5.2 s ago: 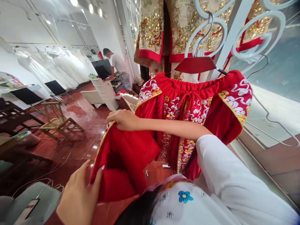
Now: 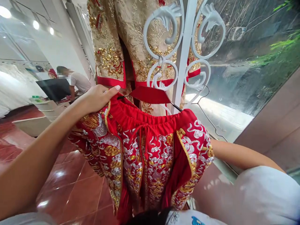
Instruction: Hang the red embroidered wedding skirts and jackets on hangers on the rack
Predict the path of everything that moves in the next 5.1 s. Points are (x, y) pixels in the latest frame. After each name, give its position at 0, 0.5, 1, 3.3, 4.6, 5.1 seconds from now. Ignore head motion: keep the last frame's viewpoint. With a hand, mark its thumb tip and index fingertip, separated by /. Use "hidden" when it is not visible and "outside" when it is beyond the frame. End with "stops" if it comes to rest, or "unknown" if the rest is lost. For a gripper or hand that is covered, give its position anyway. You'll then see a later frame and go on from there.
red embroidered jacket: (110, 141) (118, 148) (137, 150) (168, 142) (163, 142) (168, 148)
left hand: (118, 88)/(104, 99) (120, 109)/(115, 114) (133, 108)/(135, 108) (179, 126)/(179, 133) (153, 148)/(145, 140) (166, 157)/(166, 164)

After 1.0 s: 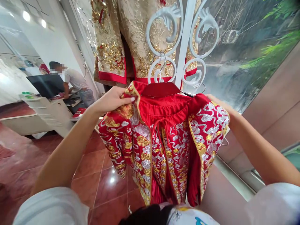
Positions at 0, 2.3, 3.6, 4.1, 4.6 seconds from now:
red embroidered jacket: (138, 141) (167, 133) (162, 135) (167, 139) (158, 129)
left hand: (135, 102)/(136, 102) (178, 117)/(177, 124) (153, 141)/(145, 133) (165, 148)/(165, 154) (152, 161)/(153, 169)
right hand: (194, 105)/(201, 107) (210, 113)/(206, 123) (175, 141)/(179, 138) (168, 149)/(176, 158) (168, 165)/(170, 167)

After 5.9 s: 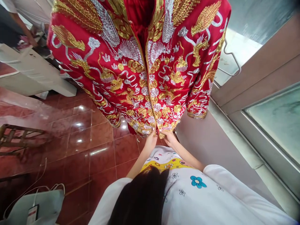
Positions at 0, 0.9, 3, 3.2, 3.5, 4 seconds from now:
red embroidered jacket: (148, 72) (146, 72) (151, 79) (151, 80) (143, 86) (143, 76)
right hand: (160, 131)/(162, 125) (157, 129)/(160, 125) (149, 124)/(148, 129) (148, 117)/(146, 121) (138, 52)/(135, 59) outside

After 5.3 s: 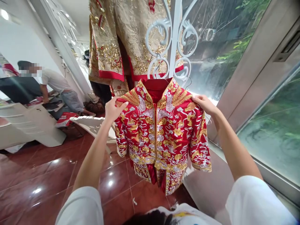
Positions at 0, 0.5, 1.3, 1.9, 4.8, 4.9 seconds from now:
red embroidered jacket: (158, 128) (163, 118) (167, 159) (162, 163) outside outside
red skirt with silver and gold embroidery: (158, 178) (159, 168) (160, 183) (161, 190) hidden hidden
dark red hanger: (156, 84) (164, 73) (168, 131) (162, 141) hidden hidden
left hand: (126, 102)/(123, 100) (127, 91)/(123, 98) (144, 139)/(143, 140) (143, 147)/(141, 148) outside unknown
right hand: (189, 98)/(193, 105) (198, 89)/(206, 95) (191, 143)/(192, 143) (181, 150)/(182, 150) unknown

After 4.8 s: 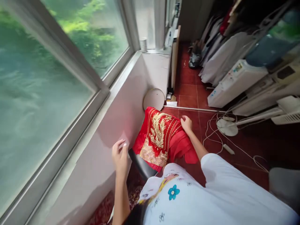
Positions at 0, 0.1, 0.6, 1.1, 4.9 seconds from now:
red pleated skirt with gold embroidery: (162, 137) (162, 137) (170, 134) (173, 125) hidden
left hand: (124, 146)/(125, 143) (140, 131)/(141, 129) (176, 117)/(173, 117) (165, 113)/(161, 120) unknown
right hand: (181, 119)/(180, 117) (188, 118)/(189, 116) (188, 118)/(186, 119) (166, 132)/(160, 128) unknown

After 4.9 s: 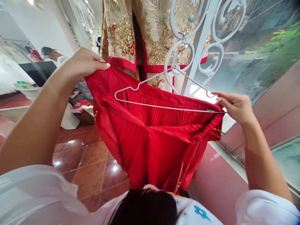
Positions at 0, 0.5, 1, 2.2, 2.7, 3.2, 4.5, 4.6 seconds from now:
red pleated skirt with gold embroidery: (152, 137) (132, 138) (132, 140) (156, 133) (168, 128) (172, 132) (158, 136) (161, 136)
white wire hanger: (171, 94) (175, 93) (174, 93) (186, 96) (174, 92) (177, 90) (171, 89) (172, 90)
left hand: (111, 69)/(105, 69) (134, 69)/(129, 71) (145, 90)/(145, 77) (143, 83)/(144, 76) (146, 84)/(146, 76) (149, 93)/(145, 76) (188, 112)/(191, 111) (167, 103)/(171, 97)
right hand: (219, 99)/(211, 95) (216, 99)/(208, 96) (207, 103)/(201, 101) (210, 131)/(204, 123) (237, 93)/(234, 94) (228, 94)/(229, 93) (200, 103)/(206, 100) (208, 94)/(213, 91)

